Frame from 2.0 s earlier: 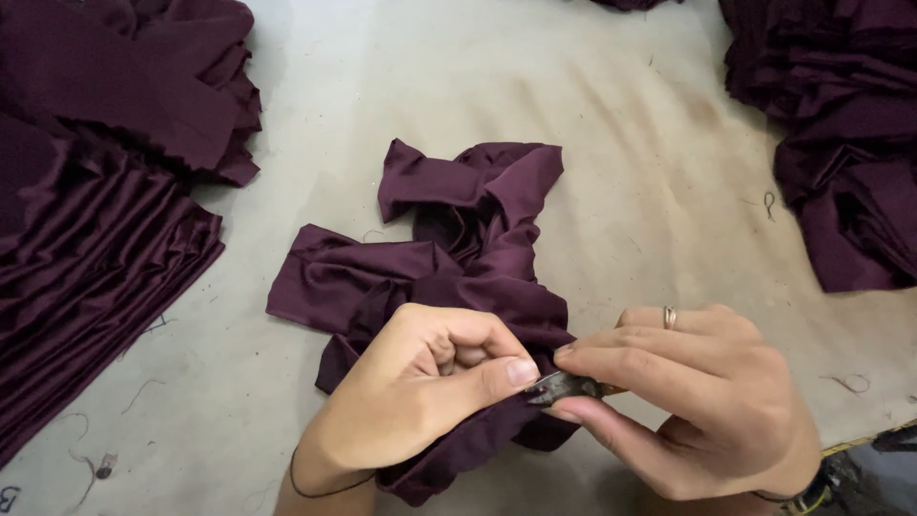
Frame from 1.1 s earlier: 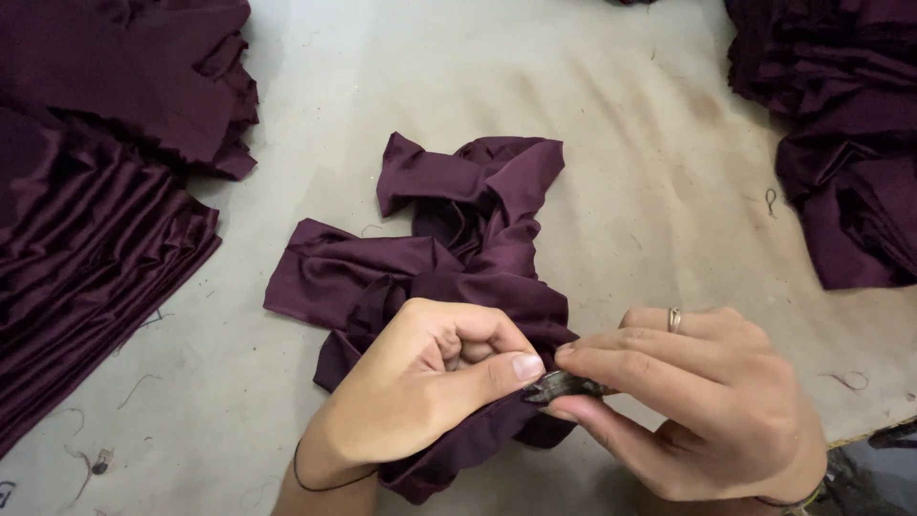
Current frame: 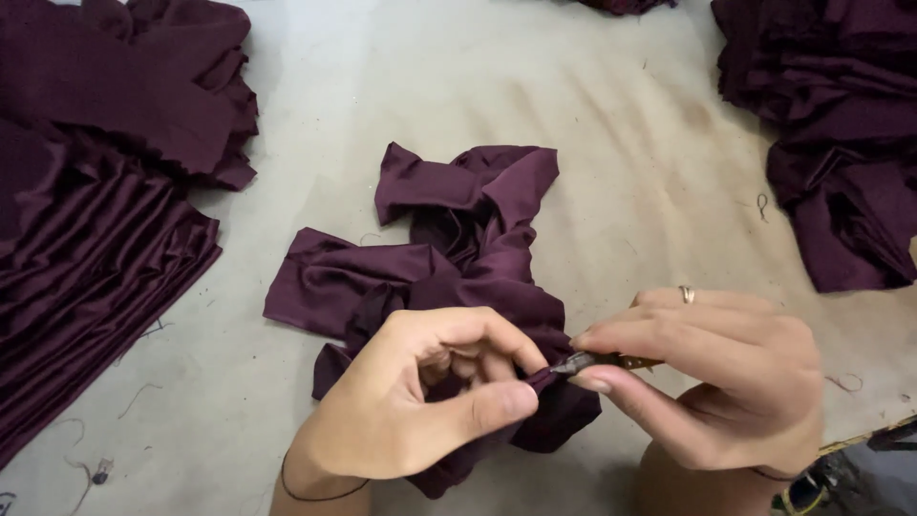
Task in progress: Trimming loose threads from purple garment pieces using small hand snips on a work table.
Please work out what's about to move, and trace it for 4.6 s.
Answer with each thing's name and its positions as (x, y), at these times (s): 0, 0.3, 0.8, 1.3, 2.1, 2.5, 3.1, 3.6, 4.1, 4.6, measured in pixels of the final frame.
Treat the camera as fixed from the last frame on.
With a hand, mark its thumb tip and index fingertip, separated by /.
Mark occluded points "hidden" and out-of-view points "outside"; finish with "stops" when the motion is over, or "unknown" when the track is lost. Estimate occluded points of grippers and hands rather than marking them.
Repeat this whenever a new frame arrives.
yellow-handled thread snips: (605, 363) (600, 373) (591, 376) (607, 361) (600, 370) (598, 370) (662, 292) (596, 356) (607, 323) (580, 321)
left hand: (540, 398)/(546, 378) (532, 386)/(542, 385) (533, 385)/(543, 384) (529, 379)/(540, 377) (529, 382)/(546, 381) (531, 383)/(548, 380) (513, 379)/(532, 385) (493, 367)/(517, 377) (464, 353)/(484, 366) (507, 365)/(512, 359)
right hand: (573, 370)/(583, 343) (570, 396)/(579, 347) (568, 391)/(576, 351) (583, 372)/(590, 337) (572, 383)/(581, 345) (575, 383)/(582, 344) (641, 304)/(635, 264) (525, 384)/(547, 381) (556, 356)/(526, 309) (542, 327)/(546, 350)

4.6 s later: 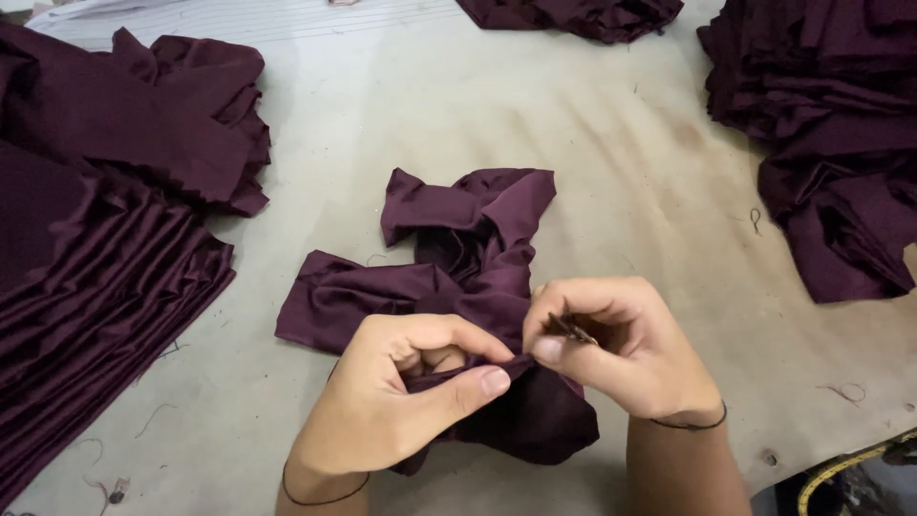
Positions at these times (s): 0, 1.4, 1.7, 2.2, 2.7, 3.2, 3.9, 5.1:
yellow-handled thread snips: (573, 330) (565, 347) (632, 325) (719, 434) (650, 470) outside (534, 372) (653, 267)
purple satin blouse: (458, 295) (461, 285) (465, 287) (474, 281) (464, 312) (439, 284) (418, 267) (427, 296)
left hand: (506, 372)/(510, 367) (499, 346)/(511, 351) (494, 344)/(505, 348) (490, 348)/(502, 339) (526, 433)/(546, 427) (429, 351)/(469, 348) (369, 332)/(372, 328) (344, 326)/(346, 328)
right hand: (538, 336)/(542, 358) (538, 352)/(543, 329) (597, 337)/(605, 289) (774, 445)/(743, 411) (566, 471)/(602, 400) (495, 440)/(490, 427) (417, 378)/(423, 325) (598, 219)/(592, 245)

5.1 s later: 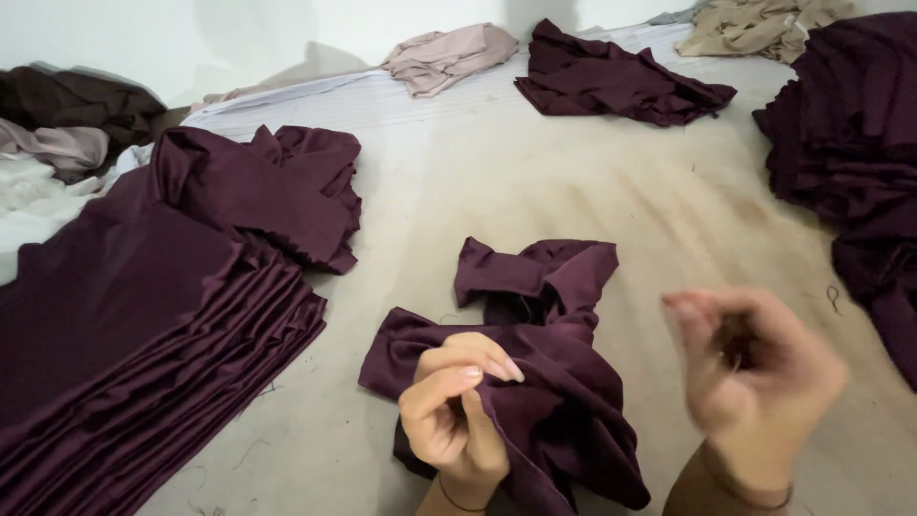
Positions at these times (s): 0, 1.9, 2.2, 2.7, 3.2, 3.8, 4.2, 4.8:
yellow-handled thread snips: (736, 345) hidden (689, 334) stops
purple satin blouse: (523, 358) (535, 276) (555, 415) (585, 386) (662, 407) (557, 461) (561, 441) (557, 443)
left hand: (469, 379)/(472, 381) (72, 469)/(66, 466) outside/(234, 464) (403, 321)/(397, 321) (223, 354)/(172, 334) outside/(394, 499) (533, 440)/(520, 405) (487, 485)/(492, 481)
right hand: (681, 299)/(674, 321) outside (885, 379)/(915, 334) (822, 319)/(827, 311) outside outside/(793, 463) (659, 449)/(671, 408) outside/(678, 441)

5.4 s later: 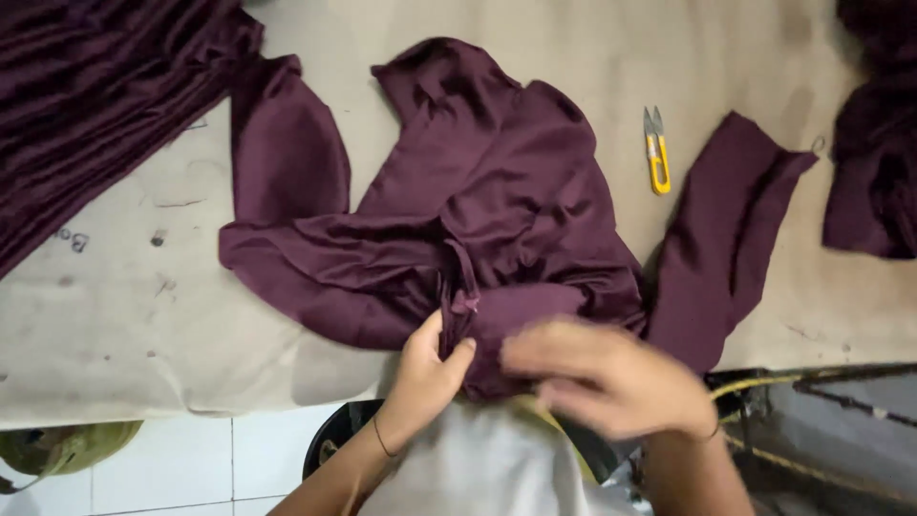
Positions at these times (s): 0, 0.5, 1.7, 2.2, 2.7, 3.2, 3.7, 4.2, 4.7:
purple satin blouse: (494, 229) (469, 269) hidden (540, 255) (532, 216) (499, 267) hidden outside outside
left hand: (470, 339)/(473, 302) (451, 342)/(446, 309) unknown
right hand: (537, 396)/(504, 361) (499, 158)/(515, 144) unknown

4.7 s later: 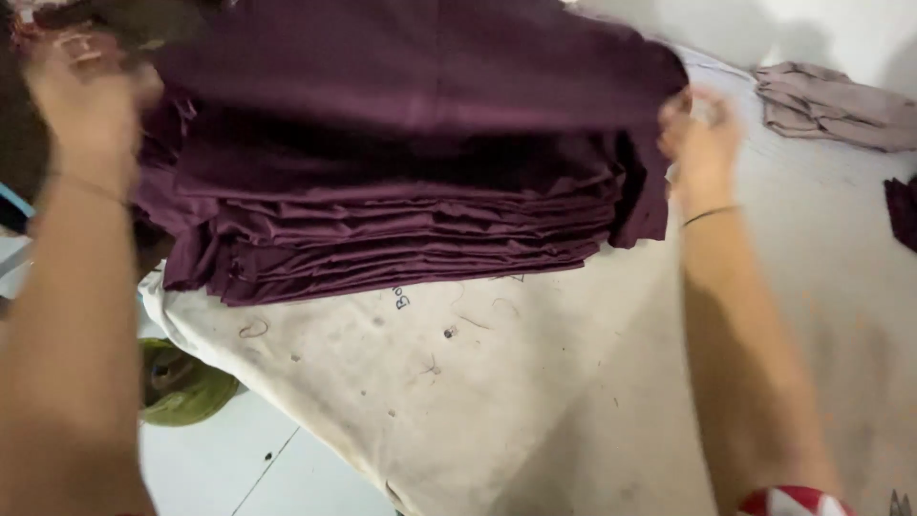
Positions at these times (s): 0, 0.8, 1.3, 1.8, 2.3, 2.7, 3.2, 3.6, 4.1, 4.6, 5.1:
yellow-handled thread snips: (900, 505) (900, 505) (900, 505) outside outside outside outside outside (907, 469) (868, 374) outside
purple satin blouse: (415, 86) (626, 153) stops
purple satin blouse: (903, 209) (903, 209) (903, 209) (903, 209) (903, 209) (903, 209) (903, 209) (903, 209) outside outside (913, 357)
left hand: (120, 105)/(117, 76) (541, 427)/(551, 413) (635, 442)/(638, 425) (660, 439)/(659, 441) (660, 439)/(658, 441) (661, 440)/(656, 440) (660, 424)/(652, 425) (837, 431)/(827, 444) (871, 424)/(863, 438) (777, 353)/(777, 368) (770, 286)/(774, 293)
right hand: (683, 125)/(707, 84) (690, 411)/(694, 394) outside outside outside outside outside outside outside (850, 354)/(839, 368) (882, 434)/(900, 449)

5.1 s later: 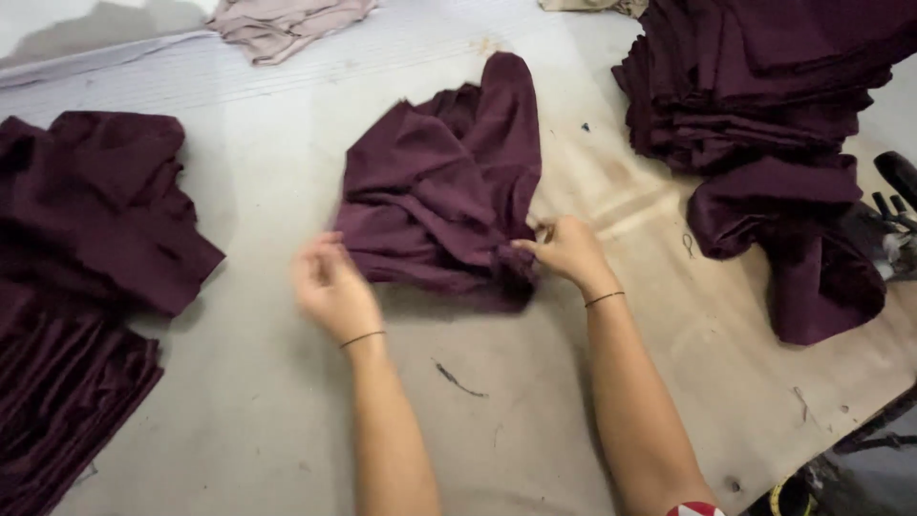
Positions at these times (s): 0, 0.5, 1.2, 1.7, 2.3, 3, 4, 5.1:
yellow-handled thread snips: (545, 231) (675, 188) (538, 223) (515, 257) (512, 265) (555, 198) (599, 263) (517, 376)
purple satin blouse: (444, 201) (445, 240) (450, 252) (459, 241) (456, 250) (451, 251) (466, 331) outside
left hand: (323, 238)/(335, 238) (296, 263)/(237, 241) (522, 383)/(549, 369) (371, 254)/(415, 259) (471, 337)/(457, 327) (464, 306)/(440, 267) (471, 372)/(464, 362) (379, 440)/(403, 412)
right hand: (516, 248)/(536, 242) (647, 160)/(653, 164) (515, 244)/(526, 208) (500, 287)/(504, 236) (499, 305)/(502, 286) (525, 206)/(538, 185) (548, 257)/(529, 244) (463, 365)/(461, 382)

